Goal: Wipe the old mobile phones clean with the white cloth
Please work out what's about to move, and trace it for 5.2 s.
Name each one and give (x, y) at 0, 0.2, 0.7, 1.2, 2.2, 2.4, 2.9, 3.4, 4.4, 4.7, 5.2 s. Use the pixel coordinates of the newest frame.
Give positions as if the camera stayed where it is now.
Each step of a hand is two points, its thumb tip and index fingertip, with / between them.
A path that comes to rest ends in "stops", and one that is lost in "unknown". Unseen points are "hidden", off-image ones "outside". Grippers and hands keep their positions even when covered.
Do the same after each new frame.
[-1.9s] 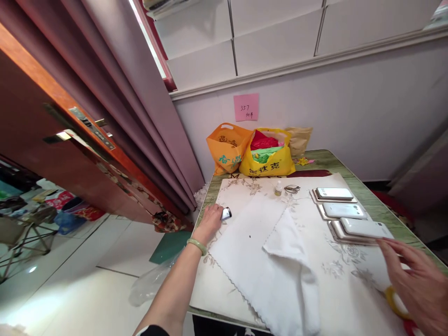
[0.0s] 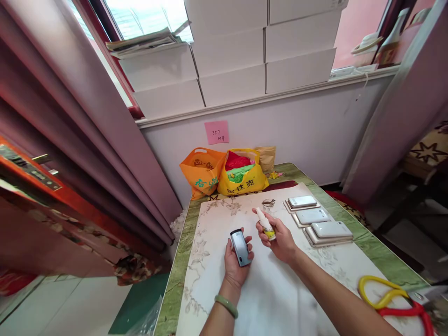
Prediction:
blue-grey mobile phone with black end: (240, 247) (242, 251) (247, 254) (249, 256) (245, 255) (246, 255) (260, 265) (254, 253) (253, 261) (253, 262) (246, 257)
small white spray bottle: (266, 225) (267, 237) (260, 257) (262, 255) (260, 264) (261, 260) (278, 247) (274, 248) (264, 260) (266, 250) (270, 233)
left hand: (235, 239)/(242, 231) (238, 241)/(245, 232) (240, 243)/(247, 233) (242, 243)/(248, 233) (238, 244)/(244, 233) (241, 246)/(245, 234) (253, 251)/(262, 249) (252, 250)/(254, 241) (244, 246)/(255, 246) (244, 246)/(255, 249) (236, 245)/(248, 242)
right hand: (267, 218)/(255, 211) (269, 229)/(257, 216) (259, 264)/(252, 247) (262, 259)/(256, 244) (261, 268)/(252, 253) (263, 264)/(257, 248) (269, 248)/(270, 237) (265, 250)/(267, 242) (265, 265)/(257, 251) (265, 263)/(258, 247) (263, 270)/(254, 256)

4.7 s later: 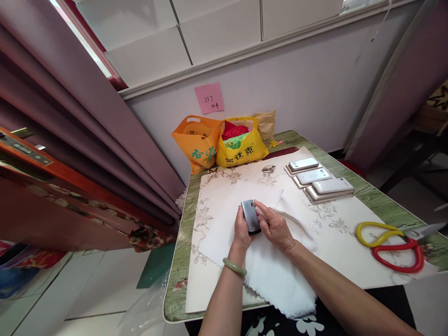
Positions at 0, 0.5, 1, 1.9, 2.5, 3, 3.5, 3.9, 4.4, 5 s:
small white spray bottle: (263, 205) (266, 188) (270, 172) (259, 172) stops
left hand: (241, 205)/(252, 207) (234, 206)/(246, 202) (234, 205)/(247, 202) (235, 203)/(247, 200) (239, 205)/(248, 202) (241, 204)/(249, 199) (241, 203)/(251, 201) stops
right hand: (262, 217)/(255, 203) (260, 222)/(251, 211) (266, 180)/(265, 172) (266, 182)/(267, 179) (286, 195)/(290, 203) (264, 200)/(264, 199) (258, 203)/(254, 201) (258, 203)/(255, 199) (258, 213)/(248, 201) (256, 240)/(242, 224)

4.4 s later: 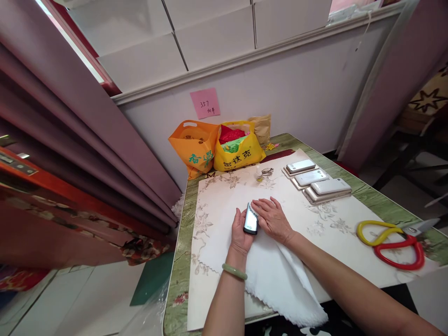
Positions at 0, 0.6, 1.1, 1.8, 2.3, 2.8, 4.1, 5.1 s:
right hand: (261, 217)/(250, 205) (260, 245)/(244, 229) (257, 231)/(249, 213) (256, 251)/(246, 229) (256, 249)/(248, 225) (251, 240)/(246, 215) (250, 240)/(248, 213) (246, 239)/(244, 212)

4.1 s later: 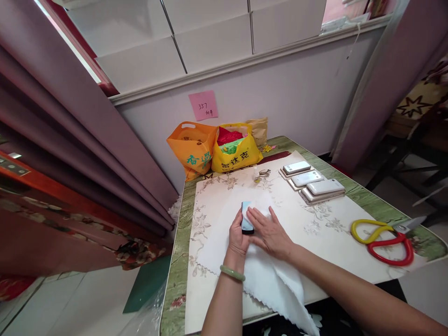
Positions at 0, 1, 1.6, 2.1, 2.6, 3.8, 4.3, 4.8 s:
blue-grey mobile phone with black end: (247, 217) (248, 225) (247, 225) (249, 226) (248, 227) (249, 220) (244, 216) (246, 214)
left hand: (243, 212)/(245, 206) (233, 210)/(250, 207) (228, 212)/(250, 205) (226, 213)/(249, 206) (227, 212)/(250, 207) (245, 214)/(244, 208) (243, 214)/(243, 207) (237, 212)/(245, 207)
right hand: (249, 240)/(246, 213) (245, 239)/(242, 213) (246, 231)/(243, 209) (248, 234)/(243, 211) (247, 236)/(243, 212) (257, 230)/(255, 208) (247, 248)/(245, 220) (247, 262)/(241, 230)

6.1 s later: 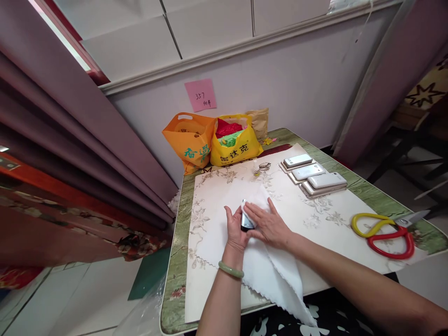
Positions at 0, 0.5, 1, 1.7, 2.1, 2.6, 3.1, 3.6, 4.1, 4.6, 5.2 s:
blue-grey mobile phone with black end: (246, 219) (243, 209) (245, 212) (241, 208) (244, 214) (248, 216) (247, 215) (245, 214) (246, 214) (243, 210) (243, 208)
white cloth: (262, 261) (259, 263) (258, 265) (257, 263) (259, 267) (262, 257) (263, 256) (270, 247) (268, 258) (263, 260) (258, 267)
left hand: (228, 205)/(248, 200) (226, 206)/(246, 201) (226, 206)/(247, 201) (224, 208)/(245, 202) (225, 208)/(247, 203) (233, 205)/(248, 199) (242, 208)/(244, 200) (238, 206)/(241, 198) (240, 207)/(244, 200) (232, 206)/(245, 204) (227, 207)/(246, 204)
right hand: (247, 234)/(244, 207) (249, 254)/(241, 221) (256, 264)/(246, 228) (248, 253)/(241, 221) (248, 255)/(244, 220) (251, 210)/(246, 199) (266, 201)/(265, 201) (304, 191)/(306, 192) (269, 209)/(262, 203) (250, 237)/(240, 218) (248, 261)/(239, 226)

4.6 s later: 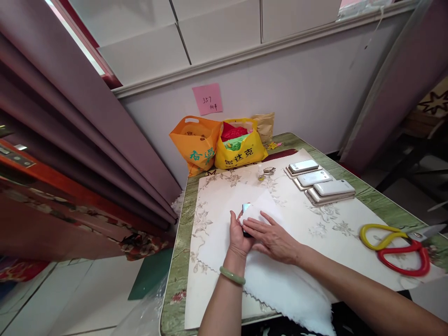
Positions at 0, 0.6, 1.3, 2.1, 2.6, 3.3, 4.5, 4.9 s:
blue-grey mobile phone with black end: (246, 215) (247, 212) (247, 230) (249, 230) (247, 229) (246, 234) (248, 219) (246, 212)
white cloth: (266, 268) (261, 275) (262, 259) (262, 260) (261, 259) (263, 264) (275, 256) (266, 267)
left hand: (235, 209)/(249, 208) (230, 211)/(250, 209) (228, 210)/(246, 201) (226, 211)/(246, 201) (223, 211)/(243, 199) (224, 214)/(246, 203) (238, 212)/(245, 204) (239, 211)/(247, 206)
right hand: (253, 243)/(243, 223) (251, 268)/(242, 231) (230, 206)/(233, 191) (230, 212)/(232, 194) (226, 205)/(229, 190) (234, 215)/(236, 198) (313, 196)/(317, 192) (256, 228)/(249, 224)

